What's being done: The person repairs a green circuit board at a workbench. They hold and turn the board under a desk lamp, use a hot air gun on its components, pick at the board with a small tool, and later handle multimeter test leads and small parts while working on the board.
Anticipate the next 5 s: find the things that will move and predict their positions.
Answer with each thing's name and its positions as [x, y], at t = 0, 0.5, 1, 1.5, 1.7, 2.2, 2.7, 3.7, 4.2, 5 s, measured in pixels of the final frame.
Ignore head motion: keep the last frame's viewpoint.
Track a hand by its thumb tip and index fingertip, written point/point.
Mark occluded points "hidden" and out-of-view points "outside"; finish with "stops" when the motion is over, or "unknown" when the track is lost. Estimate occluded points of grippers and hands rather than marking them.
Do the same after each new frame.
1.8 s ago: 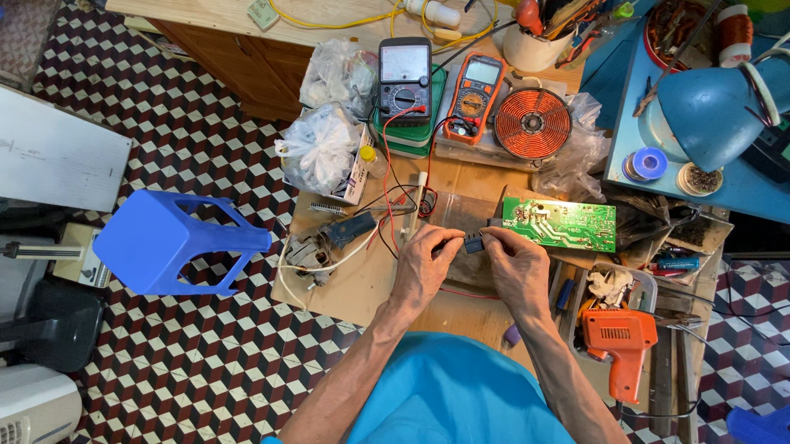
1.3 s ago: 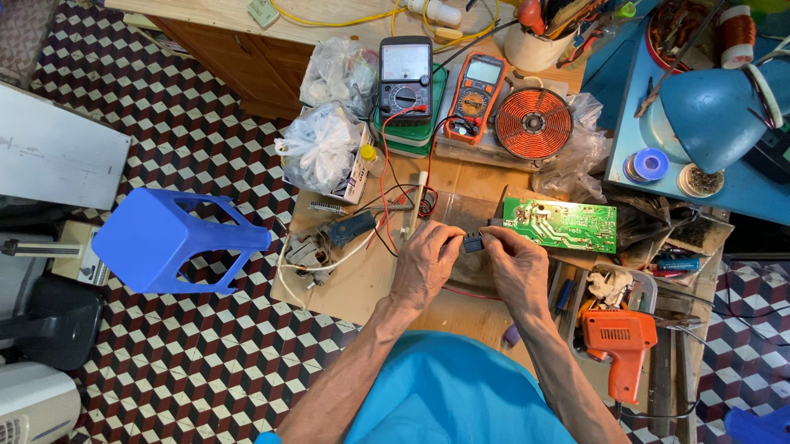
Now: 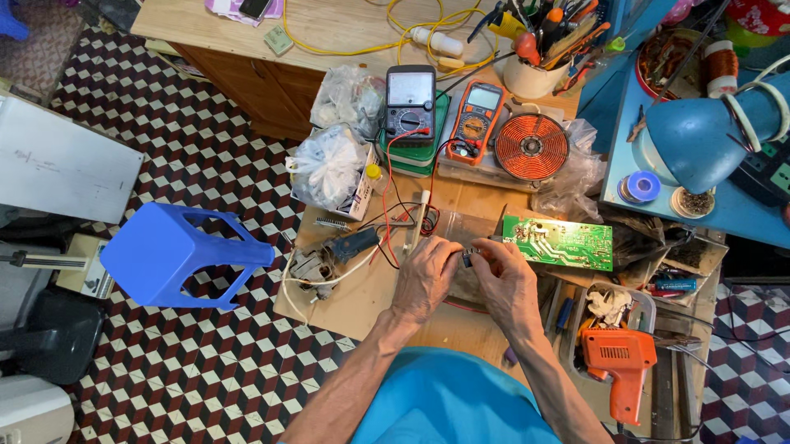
red multimeter test probe: hidden hidden hidden [506, 261] [505, 261] hidden hidden [491, 252] [490, 251] [477, 264]
right hand: [474, 260]/[477, 245] [474, 259]/[473, 248] [473, 258]/[471, 250] [483, 257]/[483, 244] [484, 257]/[483, 246] [488, 251]/[486, 250] [471, 251]/[473, 244] [480, 251]/[476, 241] [479, 251]/[475, 242] [467, 272]/[468, 255]

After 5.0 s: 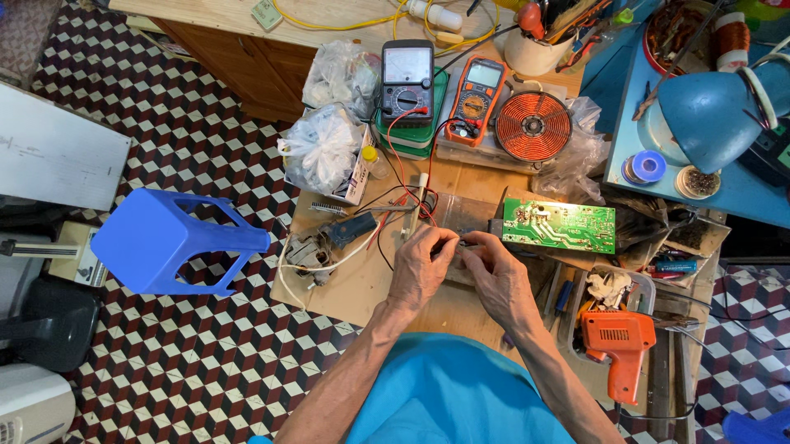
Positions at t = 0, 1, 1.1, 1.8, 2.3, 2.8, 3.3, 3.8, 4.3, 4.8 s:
red multimeter test probe: [476, 248] [472, 249] [473, 250] [472, 248] [473, 252] [473, 252] [478, 248] [494, 237] stops
right hand: [466, 255]/[467, 239] [469, 250]/[465, 243] [469, 251]/[465, 243] [469, 249]/[466, 241] [470, 249]/[477, 228] [468, 249]/[473, 231] [468, 253]/[474, 228] [480, 238]/[478, 234] stops

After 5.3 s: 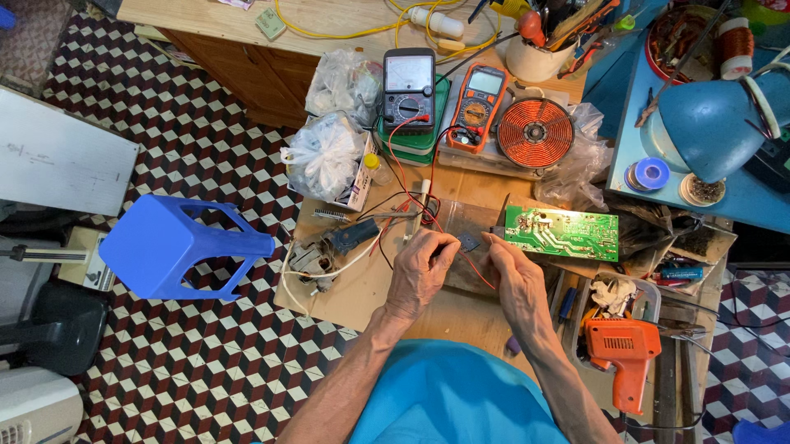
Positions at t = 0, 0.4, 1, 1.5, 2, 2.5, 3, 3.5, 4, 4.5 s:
red multimeter test probe: [492, 247] [477, 264] [476, 263] [478, 260] [493, 257] [503, 248] [501, 249] [499, 249] [472, 264] [474, 261]
right hand: [497, 248]/[487, 236] [467, 262]/[478, 237] [471, 259]/[479, 236] [470, 257]/[478, 234] [497, 245]/[489, 253] [487, 248]/[484, 250] [485, 249]/[482, 251] [489, 248]/[480, 248] [470, 264]/[485, 235] [471, 259]/[482, 236]

